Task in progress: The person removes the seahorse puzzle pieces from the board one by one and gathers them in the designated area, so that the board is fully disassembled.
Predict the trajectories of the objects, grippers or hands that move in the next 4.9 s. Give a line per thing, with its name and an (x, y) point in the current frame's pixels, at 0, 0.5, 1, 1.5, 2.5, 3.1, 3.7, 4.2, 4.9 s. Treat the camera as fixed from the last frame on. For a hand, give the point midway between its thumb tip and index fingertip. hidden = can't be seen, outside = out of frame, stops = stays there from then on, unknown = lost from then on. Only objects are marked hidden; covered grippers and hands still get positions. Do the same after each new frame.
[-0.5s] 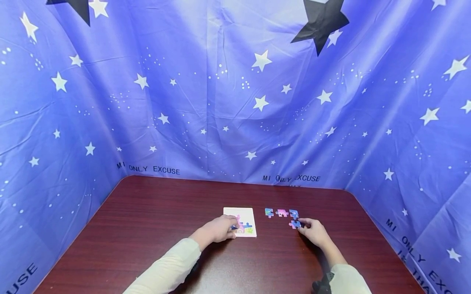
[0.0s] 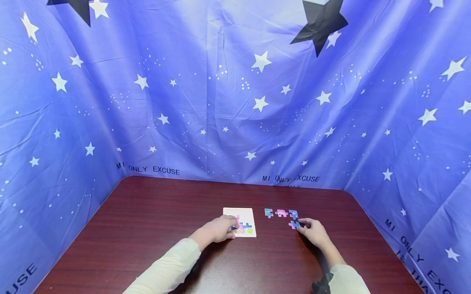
left hand: (239, 235) (239, 235) (239, 234) (238, 234) (230, 227) stops
right hand: (303, 226) (304, 226) (303, 225) (288, 222) (257, 222) (247, 224) stops

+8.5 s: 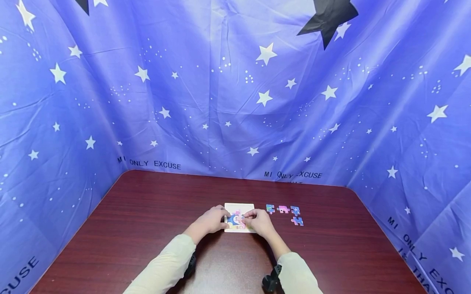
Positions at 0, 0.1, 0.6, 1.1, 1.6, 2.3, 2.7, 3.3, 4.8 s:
pink jigsaw piece: (238, 216) (238, 217) (239, 217) (239, 217) (239, 216) (242, 216) (243, 216) (245, 217) (254, 217)
right hand: (247, 221) (247, 221) (247, 221) (247, 220) (247, 220) (249, 220) (251, 220) (254, 221) (263, 221)

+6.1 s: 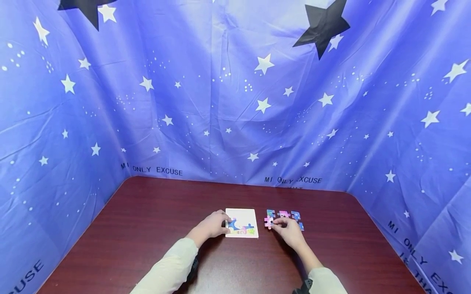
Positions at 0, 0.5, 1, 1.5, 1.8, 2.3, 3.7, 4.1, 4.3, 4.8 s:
pink jigsaw piece: (269, 222) (274, 222) (281, 222) (283, 224) stops
right hand: (276, 227) (283, 228) (289, 226) (291, 228) stops

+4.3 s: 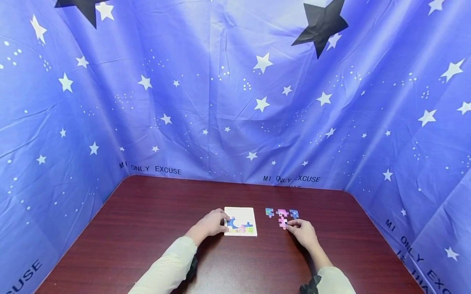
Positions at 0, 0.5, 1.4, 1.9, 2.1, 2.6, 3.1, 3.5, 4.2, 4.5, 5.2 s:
right hand: (291, 227) (291, 227) (288, 225) (273, 222) (266, 221) (250, 220) (244, 221) (242, 221) stops

